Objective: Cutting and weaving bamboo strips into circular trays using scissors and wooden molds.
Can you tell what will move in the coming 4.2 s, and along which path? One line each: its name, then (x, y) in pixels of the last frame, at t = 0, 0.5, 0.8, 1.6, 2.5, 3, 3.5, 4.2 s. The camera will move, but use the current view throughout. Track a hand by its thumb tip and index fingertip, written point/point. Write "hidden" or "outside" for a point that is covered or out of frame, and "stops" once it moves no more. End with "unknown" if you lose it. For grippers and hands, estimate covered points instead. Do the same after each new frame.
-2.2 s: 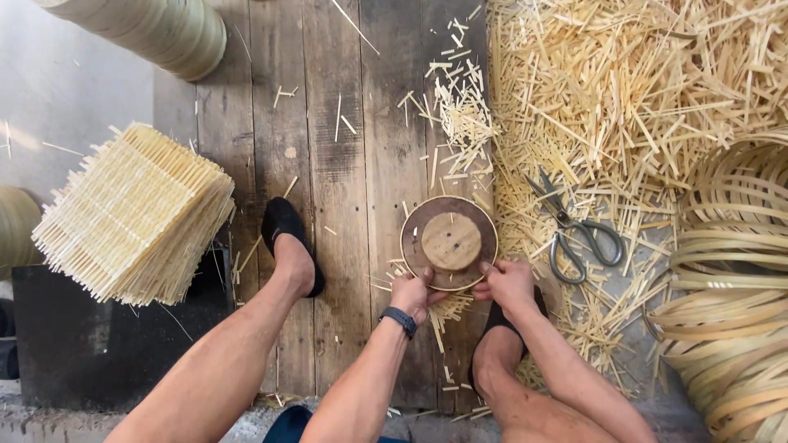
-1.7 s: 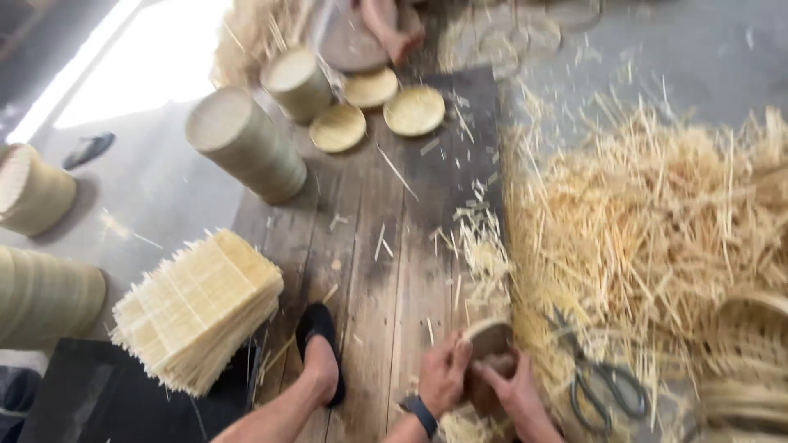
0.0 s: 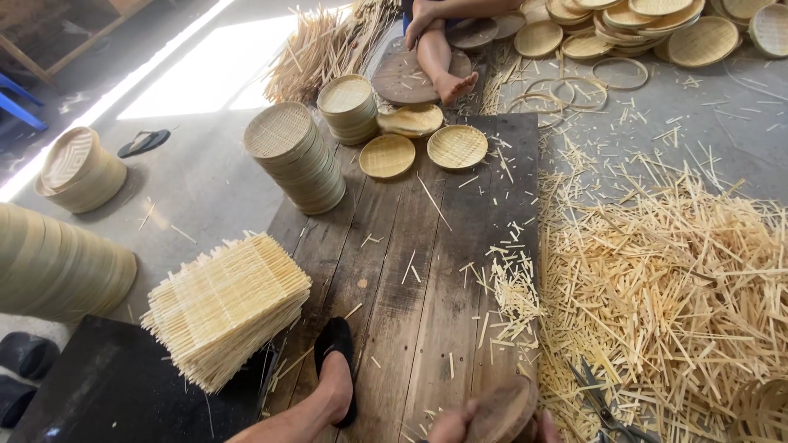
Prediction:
round wooden mold: (502, 412) (485, 397) (487, 398) hidden hidden hidden hidden hidden
woven bamboo mat: (225, 299) (225, 299) (226, 305) (474, 394) (469, 388) (478, 394) stops
thin bamboo hoop: hidden hidden hidden hidden hidden hidden (510, 333) (482, 341)
left hand: (473, 404)/(470, 413) (287, 306)/(276, 277) (264, 319)/(237, 297) (457, 412)/(449, 382) (425, 368)/(398, 350) (436, 345)/(420, 328) (546, 393)/(564, 378) (475, 340)/(478, 399)

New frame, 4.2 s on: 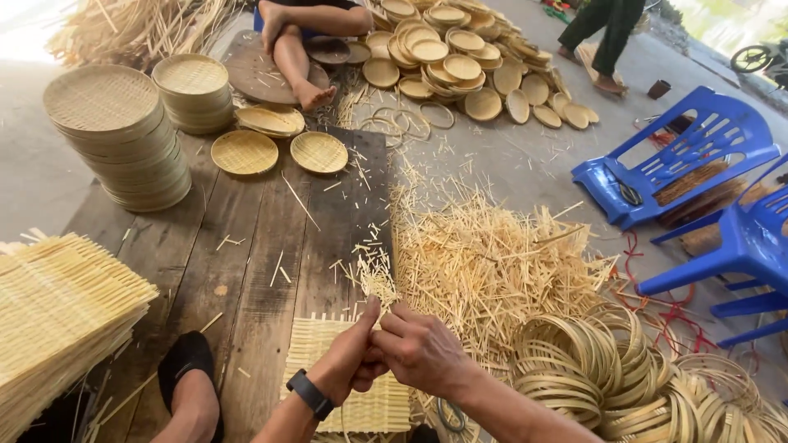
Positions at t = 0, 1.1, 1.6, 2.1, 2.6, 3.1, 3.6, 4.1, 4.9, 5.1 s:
woven bamboo mat: (345, 375) (345, 375) (345, 375) (345, 375) (345, 375) (345, 375) (345, 375) (356, 343) (341, 338) (337, 342)
thin bamboo hoop: (373, 295) (375, 338) (369, 345) (356, 352) (351, 354) (349, 357) (347, 360) (348, 351) (341, 341) (337, 345)
left hand: (366, 296)/(370, 344) (322, 303)/(323, 323) (321, 303)/(320, 323) (317, 340)/(311, 328) (309, 353)/(300, 343) (309, 355)/(300, 350) (303, 362)/(297, 357) (322, 326)/(320, 317) (342, 302)/(339, 303) (340, 300)/(337, 303)
right hand: (377, 343)/(376, 339) (428, 305)/(425, 326) (417, 313)/(412, 332) (397, 346)/(401, 340) (393, 350)/(397, 347) (390, 350)/(395, 348) (388, 357)/(393, 355) (336, 385)/(350, 334) (351, 311)/(355, 298) (355, 307)/(358, 310)

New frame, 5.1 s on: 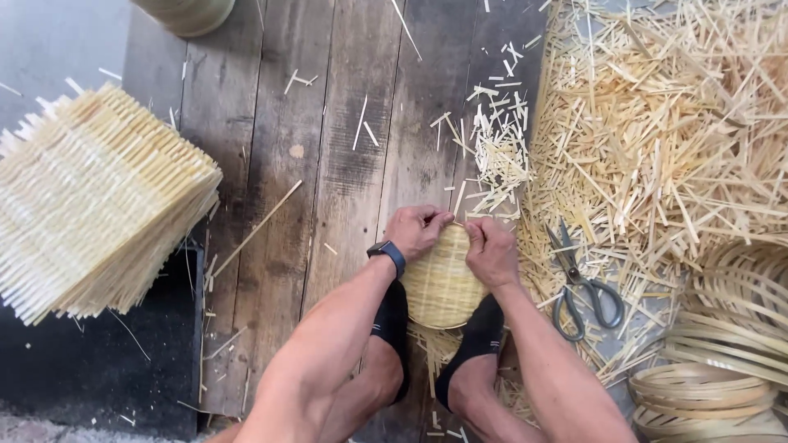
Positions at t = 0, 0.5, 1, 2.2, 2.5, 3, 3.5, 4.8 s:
round wooden mold: hidden hidden hidden (488, 294) (485, 287) (513, 299) (497, 274) (489, 298)
woven bamboo mat: (441, 273) (443, 273) (498, 278) (499, 312) (495, 305) (534, 321) (523, 289) (507, 308)
thin bamboo hoop: (441, 273) (442, 271) (491, 260) (488, 294) (484, 288) (490, 280) (497, 272) (490, 300)
large metal scissors: (577, 282) (577, 282) (577, 282) (546, 299) (554, 290) (568, 284) (554, 275) (538, 286)
left hand: (450, 216)/(446, 216) (450, 207)/(439, 218) (478, 281)/(478, 255) (515, 314)/(489, 253) (500, 316)/(494, 257) (522, 326)/(545, 273) (511, 294)/(501, 242) (502, 325)/(493, 265)
right hand: (470, 225)/(473, 228) (484, 216)/(480, 225) (720, 322)/(733, 326) (557, 323)/(583, 307) (571, 308)/(585, 305) (579, 320)/(590, 305) (579, 309)/(603, 292) (553, 320)/(581, 294)

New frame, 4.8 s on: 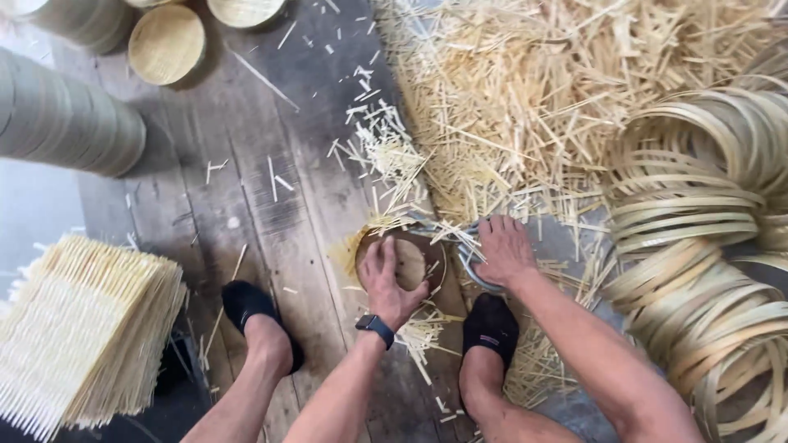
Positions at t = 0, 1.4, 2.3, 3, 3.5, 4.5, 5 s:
round wooden mold: (400, 263) (403, 265) (398, 262) (407, 282) (410, 281) (412, 266) (421, 261)
thin bamboo hoop: (401, 265) (402, 263) (398, 266) (409, 279) (413, 276) (414, 269) (421, 264)
large metal scissors: (458, 237) (459, 238) (453, 235) (518, 216) stops
left hand: (425, 282)/(388, 235) (422, 289)/(399, 235) (410, 294)/(414, 245) (387, 236)/(378, 232) (409, 230)/(397, 227) (391, 287)/(399, 287) (405, 292)/(398, 282)
right hand: (478, 261)/(488, 228) (488, 246)/(491, 234) (483, 241)/(486, 228) (482, 261)/(490, 247) (444, 254)/(448, 253) (455, 278)/(456, 280) (455, 281)/(458, 281)

